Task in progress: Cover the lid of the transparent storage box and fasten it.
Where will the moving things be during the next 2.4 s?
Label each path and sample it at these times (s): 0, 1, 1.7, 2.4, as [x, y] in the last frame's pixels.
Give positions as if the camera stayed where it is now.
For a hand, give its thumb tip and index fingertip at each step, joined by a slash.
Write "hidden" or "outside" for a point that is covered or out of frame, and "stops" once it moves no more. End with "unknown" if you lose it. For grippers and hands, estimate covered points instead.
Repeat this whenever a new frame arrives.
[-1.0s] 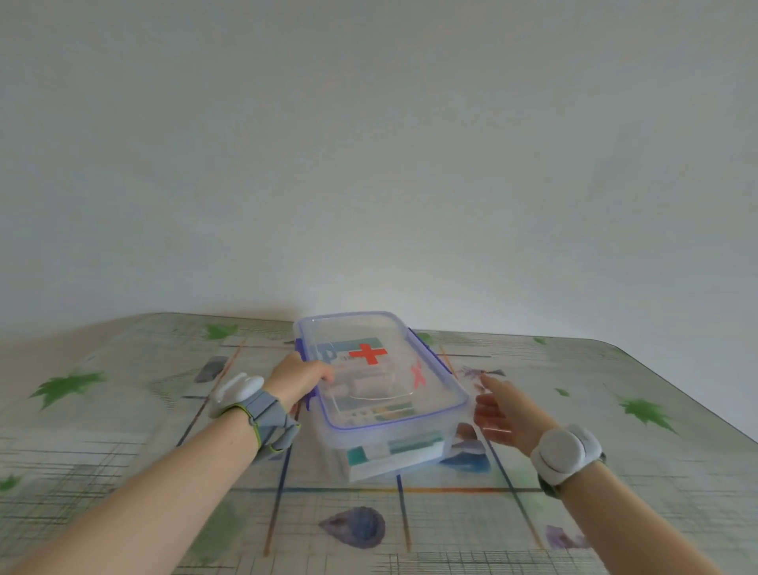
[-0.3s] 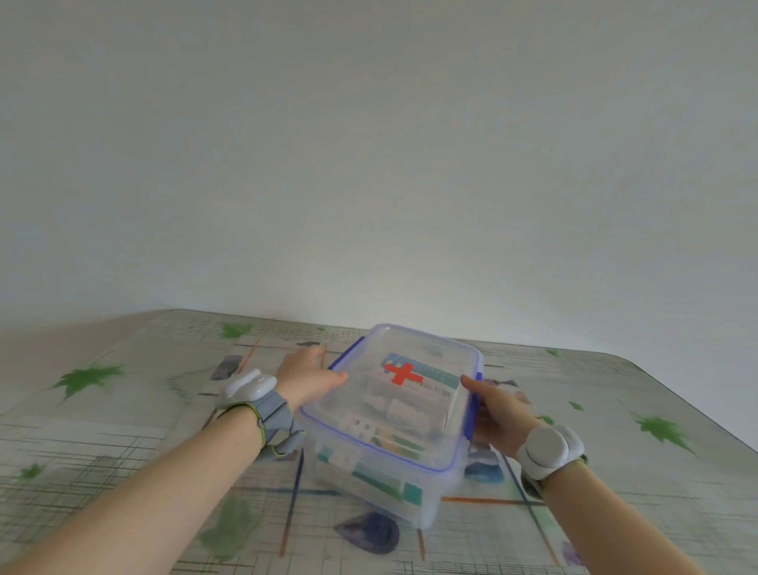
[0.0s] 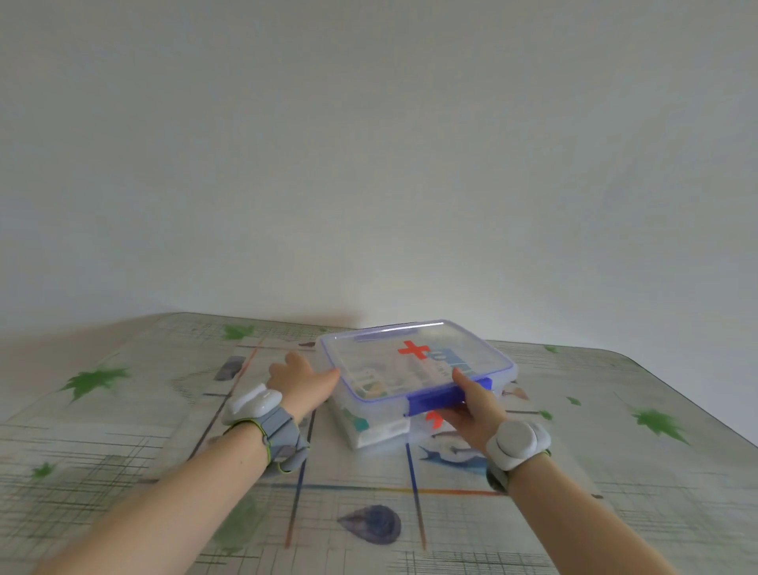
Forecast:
transparent first aid box with lid: [415, 379] [397, 376] [391, 336] [389, 323]
left hand: [337, 368]/[294, 361] [321, 367]/[310, 382] [313, 325]/[304, 330] [320, 318]/[317, 327]
right hand: [445, 372]/[443, 381] [469, 366]/[482, 387] [459, 336]/[464, 352] [447, 320]/[453, 334]

